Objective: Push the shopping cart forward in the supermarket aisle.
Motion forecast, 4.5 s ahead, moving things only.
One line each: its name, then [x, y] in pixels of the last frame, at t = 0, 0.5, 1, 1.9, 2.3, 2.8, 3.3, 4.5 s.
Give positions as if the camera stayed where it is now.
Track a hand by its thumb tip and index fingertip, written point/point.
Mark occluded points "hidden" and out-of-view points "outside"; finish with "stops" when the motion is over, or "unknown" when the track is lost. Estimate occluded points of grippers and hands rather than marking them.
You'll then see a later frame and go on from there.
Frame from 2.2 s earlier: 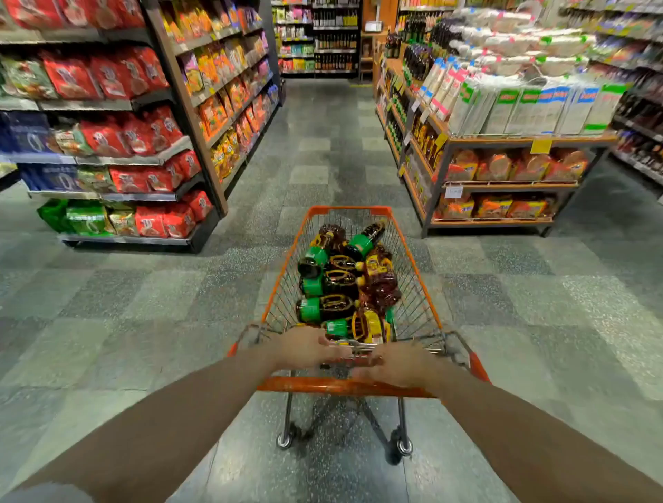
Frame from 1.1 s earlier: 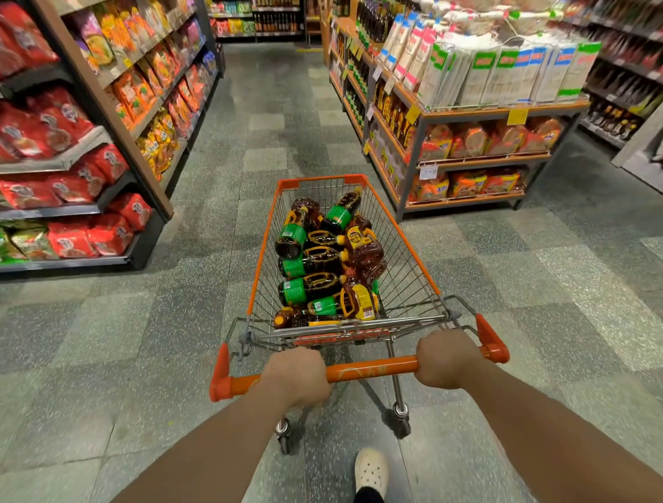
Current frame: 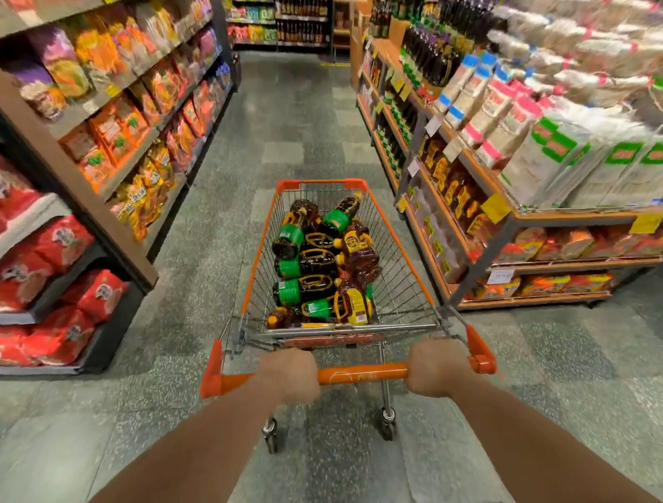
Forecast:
orange shopping cart: [331, 278] [312, 213] [302, 165] [292, 118] [287, 103] [285, 84] [286, 70] [277, 58]
left hand: [311, 387]/[303, 388] [288, 237]/[283, 237] [282, 160]/[277, 161] [279, 92]/[275, 96] [275, 74]/[273, 76] [270, 56]/[268, 59] [269, 40]/[267, 44] [259, 33]/[257, 29]
right hand: [411, 373]/[420, 371] [361, 229]/[365, 232] [335, 153]/[338, 155] [316, 88]/[319, 93] [307, 73]/[311, 75] [299, 53]/[302, 55] [295, 38]/[297, 42] [283, 30]/[285, 33]

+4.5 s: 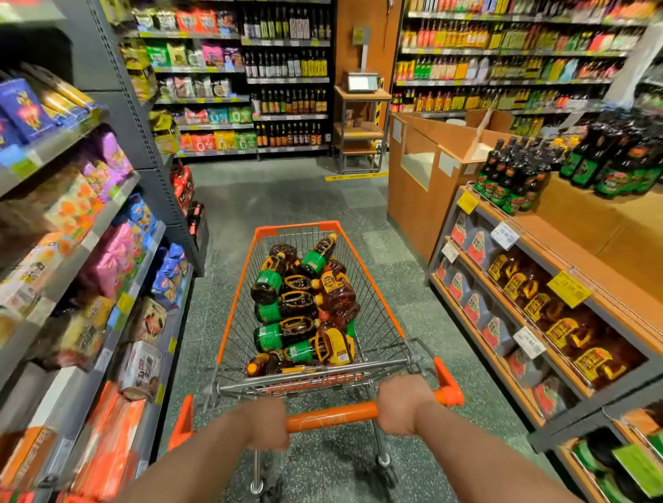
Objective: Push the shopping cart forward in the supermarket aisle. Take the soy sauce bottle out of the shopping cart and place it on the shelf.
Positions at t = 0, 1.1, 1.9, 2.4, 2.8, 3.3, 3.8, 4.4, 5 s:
orange shopping cart: [306, 316] [298, 332] stops
amber bottle with red cap and yellow label: [337, 292] [337, 292] [337, 292] [337, 292] [337, 292] [332, 279] [333, 284] [325, 268] [324, 203]
left hand: [283, 442]/[272, 437] [385, 269]/[365, 273] [367, 244]/[358, 256] [365, 231]/[344, 239] [346, 251]/[320, 260] [347, 275]/[315, 287] [350, 283]/[314, 288] [342, 268]/[305, 267] [348, 209]/[311, 199]
right hand: [389, 410]/[396, 413] [425, 270]/[429, 266] [389, 232]/[390, 233] [373, 221]/[370, 221] [347, 239]/[332, 236] [336, 272]/[314, 279] [335, 282]/[310, 286] [328, 266]/[304, 268] [336, 206]/[337, 197]

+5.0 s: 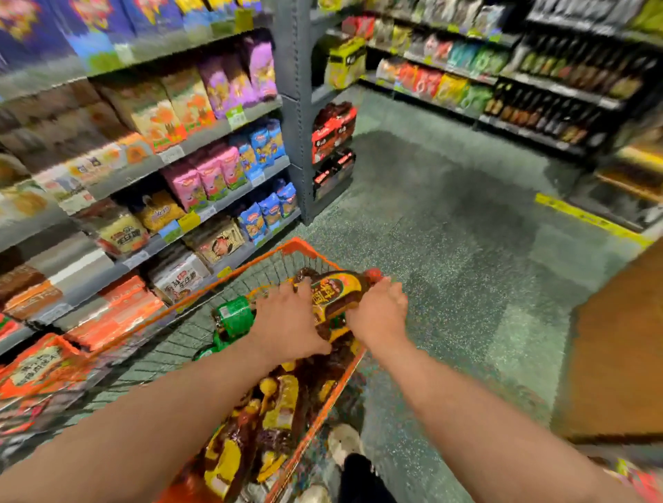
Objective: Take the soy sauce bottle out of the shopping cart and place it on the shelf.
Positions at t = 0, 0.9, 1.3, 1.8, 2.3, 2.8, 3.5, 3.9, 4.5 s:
amber bottle with red cap and yellow label: [331, 296] outside hidden hidden hidden hidden hidden hidden hidden

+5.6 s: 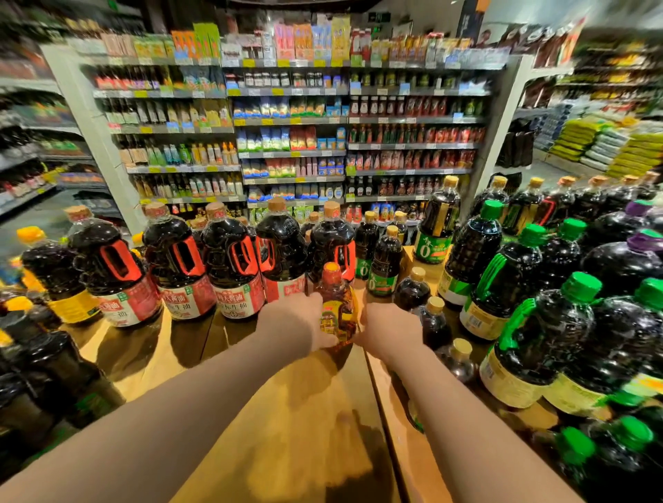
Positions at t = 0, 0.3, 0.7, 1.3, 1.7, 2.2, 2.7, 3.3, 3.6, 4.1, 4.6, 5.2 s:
left hand: [341, 338]/[314, 308] [390, 412]/[371, 384] outside unknown
right hand: [356, 329]/[365, 326] [385, 383]/[388, 371] outside unknown

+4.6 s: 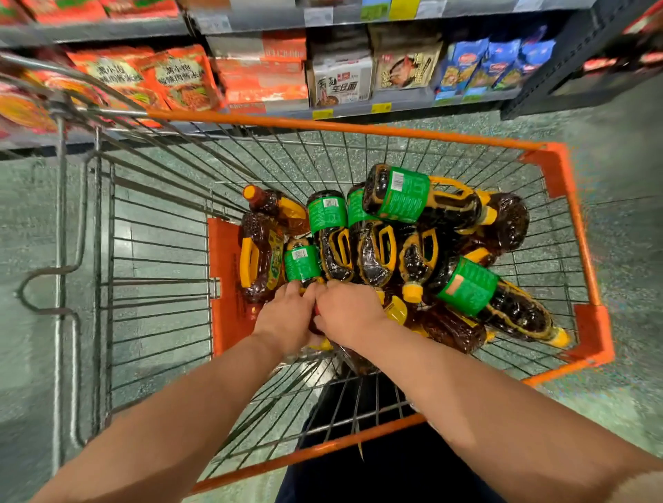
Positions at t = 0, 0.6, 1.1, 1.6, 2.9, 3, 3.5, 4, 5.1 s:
amber bottle with red cap and yellow label: [313, 324] [286, 356] [213, 427] outside hidden hidden hidden hidden hidden
left hand: [317, 339]/[317, 284] [303, 377]/[306, 270] [284, 483]/[208, 405] unknown
right hand: [316, 304]/[318, 286] [255, 329]/[281, 296] unknown

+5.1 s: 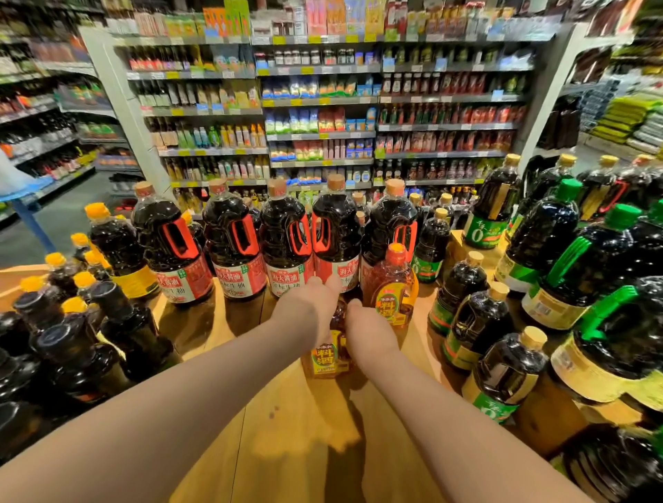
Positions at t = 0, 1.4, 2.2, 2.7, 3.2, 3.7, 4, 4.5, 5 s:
amber bottle with red cap and yellow label: [328, 344] [327, 298] [325, 291] [325, 291] hidden hidden hidden hidden hidden
left hand: [329, 334]/[332, 279] [333, 292]/[333, 243] [369, 415]/[374, 365] outside unknown
right hand: [363, 321]/[355, 311] [358, 294]/[359, 272] [386, 400]/[387, 380] outside unknown

